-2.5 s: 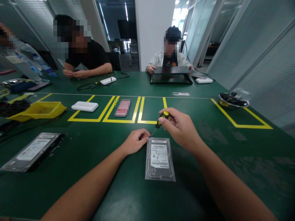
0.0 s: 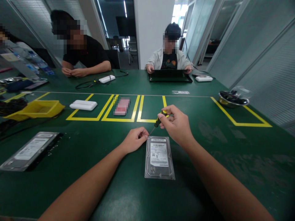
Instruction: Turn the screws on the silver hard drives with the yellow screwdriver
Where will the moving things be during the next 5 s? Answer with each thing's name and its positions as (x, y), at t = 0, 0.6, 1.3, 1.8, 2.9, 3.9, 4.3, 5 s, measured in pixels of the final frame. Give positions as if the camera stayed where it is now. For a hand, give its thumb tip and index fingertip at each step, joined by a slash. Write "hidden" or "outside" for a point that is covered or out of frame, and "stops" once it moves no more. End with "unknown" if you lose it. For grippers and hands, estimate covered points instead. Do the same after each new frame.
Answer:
yellow and black screwdriver: (159, 120) (160, 121) (155, 123) (150, 125) stops
right hand: (160, 115)/(162, 113) (160, 114)/(164, 116) (156, 120)/(154, 115) (155, 124)/(146, 119) (152, 118)/(146, 117) (151, 121)/(143, 119) (151, 122)/(144, 122) (151, 122)/(146, 122)

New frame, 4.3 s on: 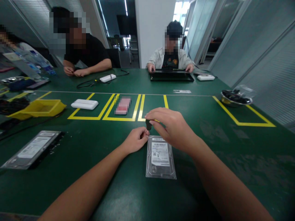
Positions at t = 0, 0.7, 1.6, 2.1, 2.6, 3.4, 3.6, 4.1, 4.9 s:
right hand: (153, 121)/(145, 121) (152, 121)/(147, 121) (153, 121)/(148, 121) (153, 121)/(148, 118) (154, 119)/(148, 114) (154, 120)/(148, 116) (151, 122)/(147, 117) (152, 120)/(147, 119) (151, 121)/(148, 120)

